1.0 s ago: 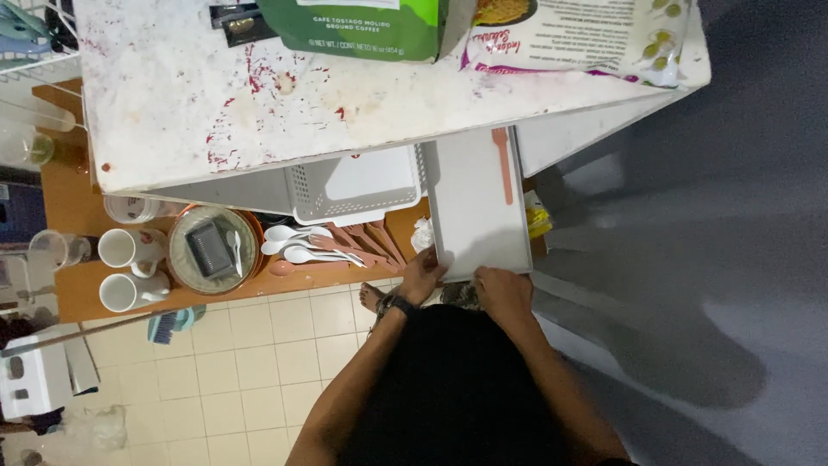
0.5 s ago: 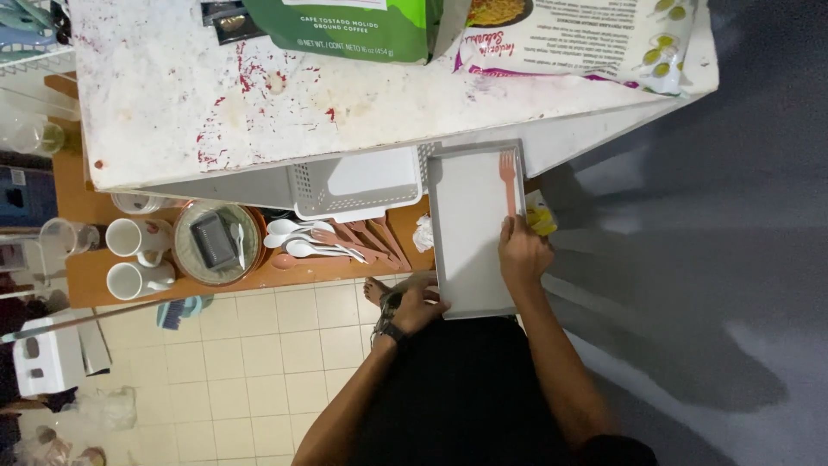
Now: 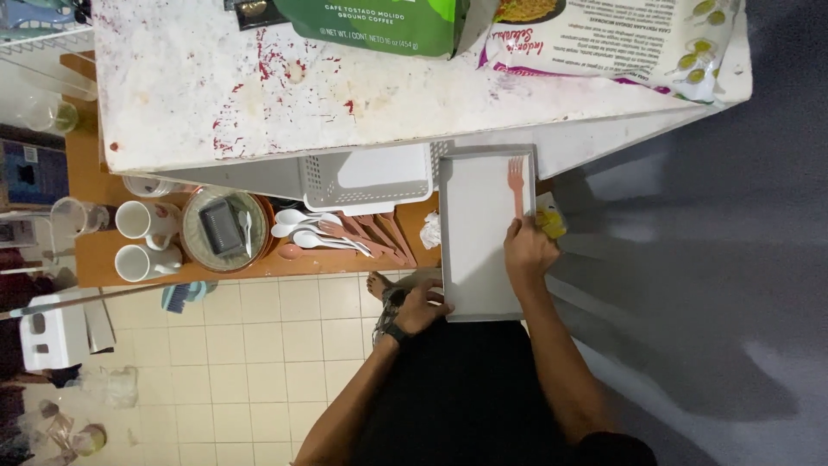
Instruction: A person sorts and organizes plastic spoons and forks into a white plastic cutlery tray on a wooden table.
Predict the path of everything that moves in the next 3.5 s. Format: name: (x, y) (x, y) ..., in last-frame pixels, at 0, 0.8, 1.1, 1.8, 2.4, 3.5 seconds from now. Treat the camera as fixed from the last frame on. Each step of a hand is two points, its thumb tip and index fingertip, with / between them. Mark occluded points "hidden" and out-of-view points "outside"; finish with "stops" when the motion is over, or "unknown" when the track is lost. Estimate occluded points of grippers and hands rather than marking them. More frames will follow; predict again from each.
gray rectangular plastic tray: (488, 233) (494, 208) (495, 191) (496, 164) (499, 157) (499, 157)
pink plastic fork: (517, 190) (519, 216) (511, 223) (499, 201) (494, 177) (343, 228)
left hand: (449, 306)/(445, 284) (454, 274)/(448, 260) (456, 254)/(450, 243) (453, 219)/(452, 210) (458, 221)/(450, 203) (336, 272)/(332, 248)
right hand: (518, 223)/(524, 229) (528, 252)/(528, 256) (517, 261)/(519, 263) (495, 231)/(504, 230) (497, 213)/(502, 208) (343, 245)/(348, 240)

